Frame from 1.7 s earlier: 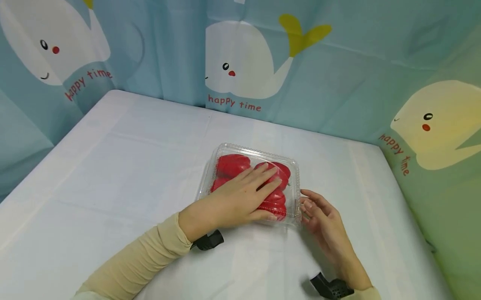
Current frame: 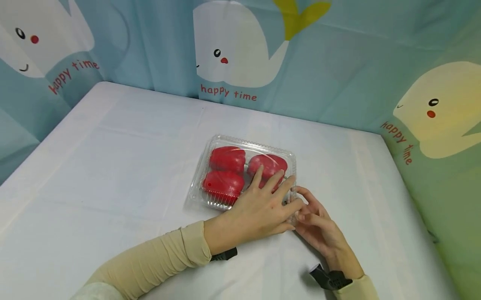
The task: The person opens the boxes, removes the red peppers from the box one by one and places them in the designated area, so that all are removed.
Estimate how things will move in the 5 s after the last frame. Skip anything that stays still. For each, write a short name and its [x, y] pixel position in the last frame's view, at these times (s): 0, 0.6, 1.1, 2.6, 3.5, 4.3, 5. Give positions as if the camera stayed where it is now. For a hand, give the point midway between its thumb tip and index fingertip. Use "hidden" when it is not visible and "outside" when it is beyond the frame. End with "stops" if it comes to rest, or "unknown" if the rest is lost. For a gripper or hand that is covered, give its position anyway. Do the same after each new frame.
clear plastic clamshell box: [244, 177] [243, 176] [242, 177] [254, 172] [255, 166] [255, 155] [253, 156]
left hand: [305, 214] [304, 211] [301, 209] [254, 183] [248, 142] [234, 106] [232, 109]

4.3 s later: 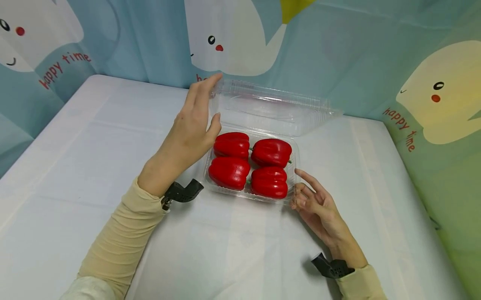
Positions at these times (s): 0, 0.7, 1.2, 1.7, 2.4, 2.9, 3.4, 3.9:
left hand: [229, 95] [227, 99] [234, 129] [233, 162] unknown
right hand: [306, 186] [307, 186] [310, 185] [309, 187] [322, 170] [295, 138] [274, 149] [274, 148]

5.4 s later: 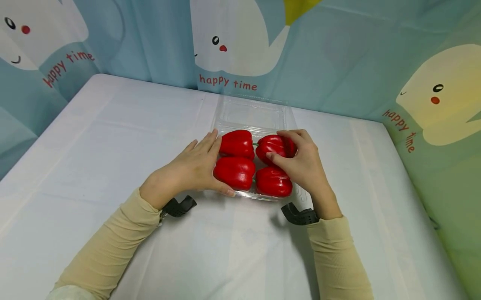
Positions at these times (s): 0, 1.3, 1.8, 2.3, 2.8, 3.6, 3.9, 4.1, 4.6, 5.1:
red bell pepper: [275, 148] [308, 139] [309, 139] [318, 141] [323, 146] [317, 154] stops
right hand: [283, 144] [319, 130] [320, 130] [330, 132] [334, 140] [323, 150] [324, 150] [325, 148] [316, 143] [294, 154]

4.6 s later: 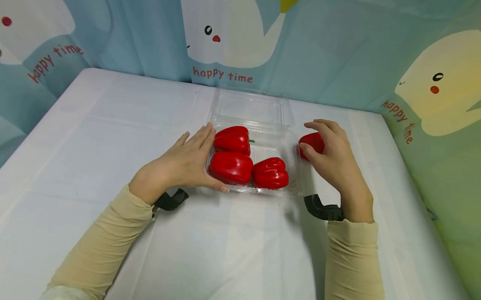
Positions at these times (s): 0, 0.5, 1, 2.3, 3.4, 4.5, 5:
red bell pepper: [271, 173] [271, 173] [271, 174] [275, 166] [340, 141] [373, 144] [362, 150]
right hand: [314, 135] [291, 147] [269, 175] [272, 167] [337, 137] [371, 140] [361, 148]

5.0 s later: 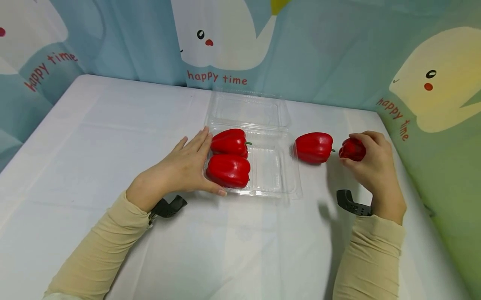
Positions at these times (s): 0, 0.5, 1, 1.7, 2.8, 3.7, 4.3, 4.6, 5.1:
red bell pepper: [356, 150] [346, 153] [348, 159] [351, 158] stops
red bell pepper: [228, 171] [228, 171] [228, 171] [228, 171] [228, 171] [228, 170] [230, 170] [241, 170] [242, 173]
right hand: [356, 147] [351, 150] [352, 155] [352, 142] [298, 145] [239, 173] [240, 172] [249, 172] [249, 173]

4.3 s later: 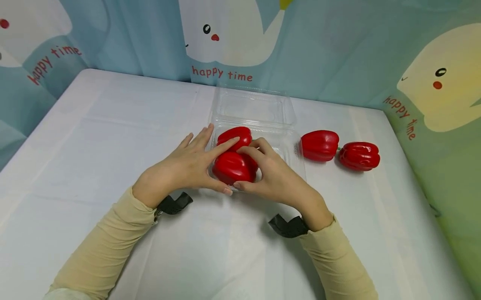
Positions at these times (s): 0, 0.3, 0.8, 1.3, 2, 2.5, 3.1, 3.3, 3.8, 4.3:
red bell pepper: [235, 167] [246, 167] [247, 170] [258, 167] [279, 157] [298, 152] [322, 154] [323, 160] [325, 175] [322, 176]
right hand: [246, 169] [255, 169] [254, 171] [263, 166] [284, 156] [303, 149] [328, 150] [329, 155] [329, 170] [323, 177]

